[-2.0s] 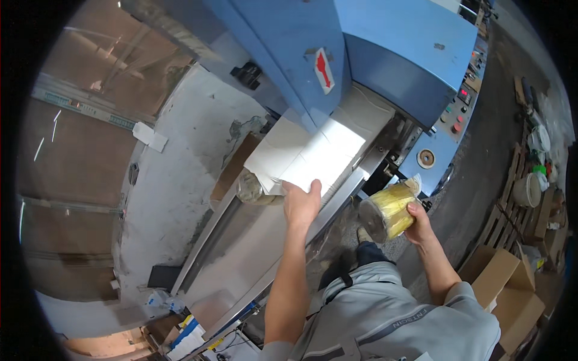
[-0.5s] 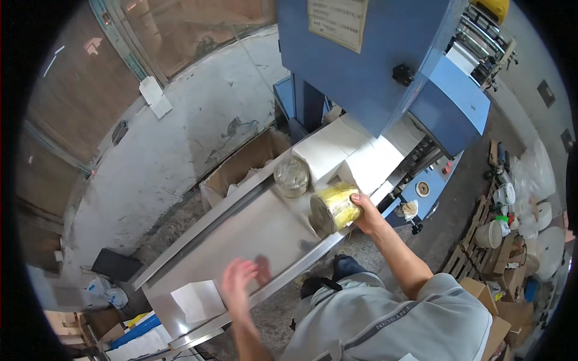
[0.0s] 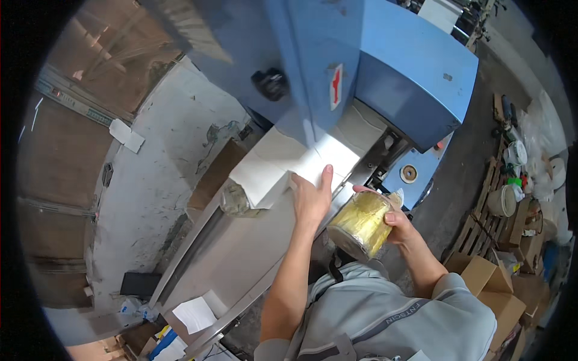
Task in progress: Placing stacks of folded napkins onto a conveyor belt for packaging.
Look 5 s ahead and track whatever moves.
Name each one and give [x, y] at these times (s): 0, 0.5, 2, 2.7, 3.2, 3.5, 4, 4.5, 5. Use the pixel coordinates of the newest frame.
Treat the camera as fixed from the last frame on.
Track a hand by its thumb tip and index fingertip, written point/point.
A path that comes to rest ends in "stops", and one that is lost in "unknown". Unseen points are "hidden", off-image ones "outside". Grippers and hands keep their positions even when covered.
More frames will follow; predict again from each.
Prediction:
yellow tape-wrapped cylindrical weight: [361, 226] [360, 218] [320, 189] stops
grayish tape-wrapped cylindrical weight: [236, 199] [236, 199] [239, 208] [258, 260] [256, 253] [258, 253] [258, 253] [260, 254] [270, 244]
stack of white folded napkins: [312, 168] [307, 175] [188, 301] [193, 301] stops
stack of white folded napkins: [256, 177] [256, 177] [256, 177] [268, 174] [261, 186] [229, 223] [204, 268] stops
stack of white folded napkins: [280, 150] [280, 150] [280, 150] [280, 150] [280, 150] [280, 150] [280, 150] [282, 162] [285, 167]
left hand: [332, 168]/[298, 173] [321, 186]/[297, 176] [221, 295]/[216, 288] [267, 155]/[236, 159] [254, 173]/[239, 170] [212, 235]/[207, 222] [199, 259]/[192, 249] [278, 137]/[271, 145] [279, 143]/[275, 150]
right hand: [391, 217]/[359, 190] [385, 208]/[355, 187] [249, 213]/[226, 197] [264, 273]/[246, 250] [259, 268]/[251, 246] [264, 200]/[269, 185] [266, 205]/[273, 175] [259, 267]/[254, 241] [260, 279]/[247, 257]

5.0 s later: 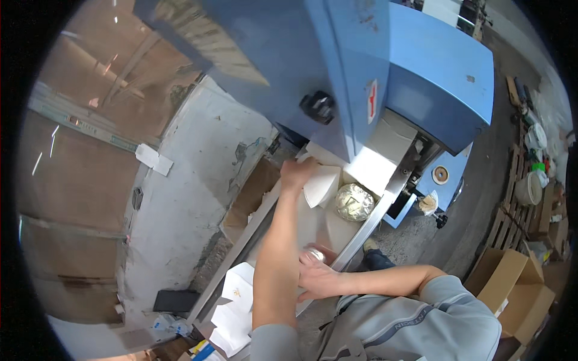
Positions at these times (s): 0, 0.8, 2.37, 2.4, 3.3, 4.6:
grayish tape-wrapped cylindrical weight: [312, 260] [317, 176] stops
stack of white folded napkins: [321, 184] [280, 267] outside outside outside [234, 349]
left hand: [312, 160]/[308, 167] [278, 254]/[270, 243] outside outside outside [232, 343]/[237, 339]
right hand: [303, 295]/[290, 274] [311, 217]/[300, 198] outside/[282, 357] outside outside/[212, 357] [236, 347]/[239, 338]

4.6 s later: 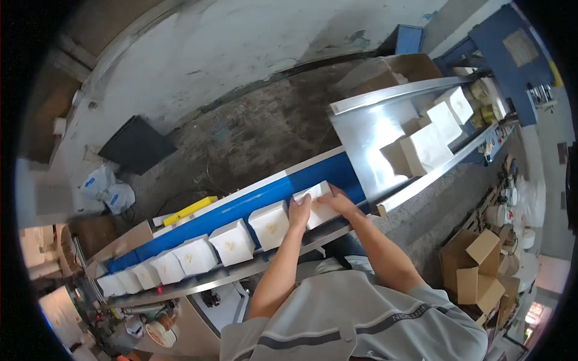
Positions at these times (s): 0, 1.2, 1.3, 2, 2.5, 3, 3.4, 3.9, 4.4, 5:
stack of white folded napkins: [425, 149] [387, 155] [374, 159] [287, 143] [333, 181] [327, 187] [333, 190] [330, 193] [335, 190] [316, 208]
left hand: [311, 194]/[304, 194] [346, 162]/[339, 162] [348, 164]/[347, 162] [287, 145]/[278, 142] [343, 178]/[339, 177] [338, 183]/[333, 181] [328, 169]/[333, 174] [317, 174]/[327, 178] [325, 167]/[336, 172] [306, 171]/[294, 180]
right hand: [321, 200]/[322, 188] [402, 162]/[405, 154] [390, 163]/[392, 149] [381, 188]/[377, 166] [406, 179]/[398, 161] [407, 174]/[396, 157] [411, 175]/[400, 159] [409, 180]/[400, 163] [411, 184]/[403, 165] [467, 130]/[465, 125]

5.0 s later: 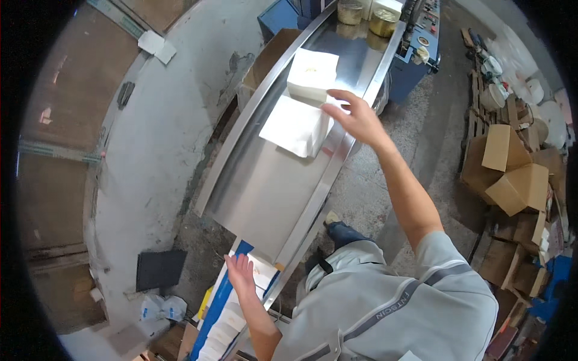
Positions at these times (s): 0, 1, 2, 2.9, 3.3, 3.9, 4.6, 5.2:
stack of white folded napkins: [296, 125] [233, 228] [253, 204] [241, 210] [292, 201] [350, 228] [341, 164] hidden
left hand: [226, 257]/[237, 256] [218, 245]/[227, 238] [229, 214]/[232, 208] [225, 227]/[236, 204] [254, 235]/[272, 204] [343, 229]/[334, 217] [366, 248]/[352, 235] [365, 244]/[349, 236]
right hand: [328, 109]/[333, 94] [254, 219]/[249, 189] [251, 177]/[254, 161] [268, 241]/[232, 195] [303, 190]/[290, 183] [379, 213]/[360, 208] [343, 163]/[339, 156] [294, 178]/[286, 177]

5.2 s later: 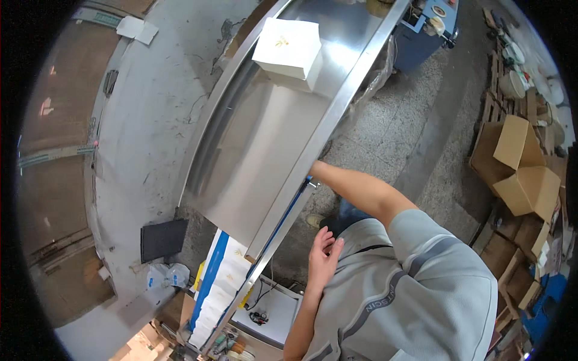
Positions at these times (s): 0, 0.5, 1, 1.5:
left hand: [344, 242]/[329, 228] [338, 242]/[325, 229] [330, 247]/[318, 233] [337, 253]/[326, 240]
right hand: [277, 159]/[271, 156] [291, 149]/[281, 144] [289, 162]/[281, 155] [308, 156]/[302, 146]

